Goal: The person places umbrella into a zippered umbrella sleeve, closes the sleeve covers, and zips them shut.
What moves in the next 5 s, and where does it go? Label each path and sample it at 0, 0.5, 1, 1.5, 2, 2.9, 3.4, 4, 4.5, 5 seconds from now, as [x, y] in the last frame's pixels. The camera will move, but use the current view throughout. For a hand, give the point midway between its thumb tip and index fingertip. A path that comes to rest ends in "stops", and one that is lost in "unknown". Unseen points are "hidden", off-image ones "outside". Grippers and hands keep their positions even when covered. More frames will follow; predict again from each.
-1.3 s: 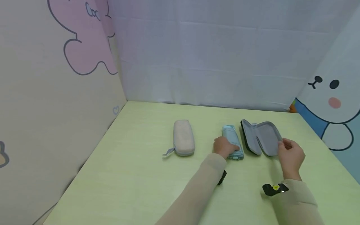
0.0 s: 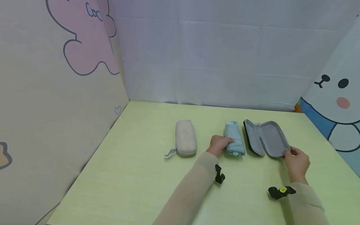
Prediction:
light blue folded umbrella: [235, 138] [236, 134] [238, 133] [240, 133] [240, 133] [241, 132] [242, 134] [240, 139] stops
black zippered umbrella case with gray lining: [265, 138] [266, 138] [265, 138] [263, 138] [261, 139] [257, 139] [256, 139] [252, 139] stops
left hand: [230, 140] [232, 136] [234, 135] [236, 135] [236, 135] [237, 134] [238, 135] [237, 138] [236, 140] [237, 142]
right hand: [287, 148] [287, 148] [286, 147] [284, 146] [282, 147] [276, 147] [274, 147] stops

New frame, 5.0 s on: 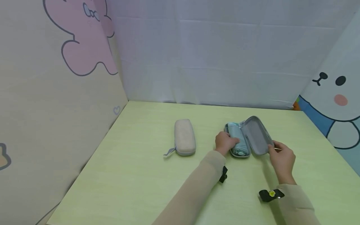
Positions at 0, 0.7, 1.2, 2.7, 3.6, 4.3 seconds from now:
black zippered umbrella case with gray lining: [249, 137] [249, 137] [249, 137] [245, 137] [241, 136] [237, 137]
left hand: [235, 140] [234, 139] [233, 140] [229, 136] stops
right hand: [271, 143] [270, 143] [269, 143] [255, 140] [245, 143] [238, 146]

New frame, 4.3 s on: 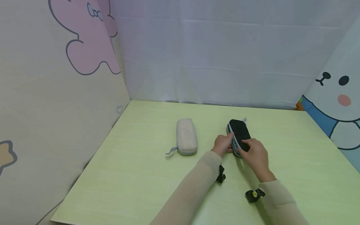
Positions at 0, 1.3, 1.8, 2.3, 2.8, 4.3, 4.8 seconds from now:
right hand: [240, 145] [253, 142] [249, 144] [249, 141] [248, 140] [251, 133] [252, 134]

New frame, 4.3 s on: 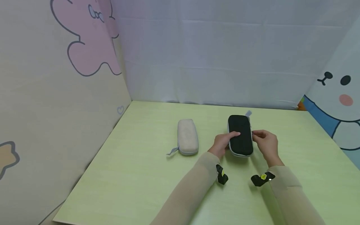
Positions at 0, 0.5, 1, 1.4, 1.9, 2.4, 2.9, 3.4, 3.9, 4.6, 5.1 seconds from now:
left hand: [236, 134] [236, 134] [236, 134] [236, 134] [234, 134] [233, 134] [233, 134] [232, 135] [230, 134] stops
right hand: [252, 133] [253, 134] [253, 135] [252, 137] [252, 138] [252, 140] [252, 141] [253, 142] [251, 144] stops

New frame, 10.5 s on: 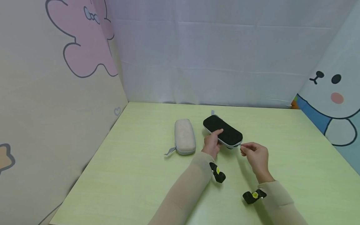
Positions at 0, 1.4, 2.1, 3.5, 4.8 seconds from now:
black zippered umbrella case with gray lining: [223, 131] [225, 130] [232, 134] stops
right hand: [242, 146] [247, 143] [258, 140] [252, 143] [253, 140]

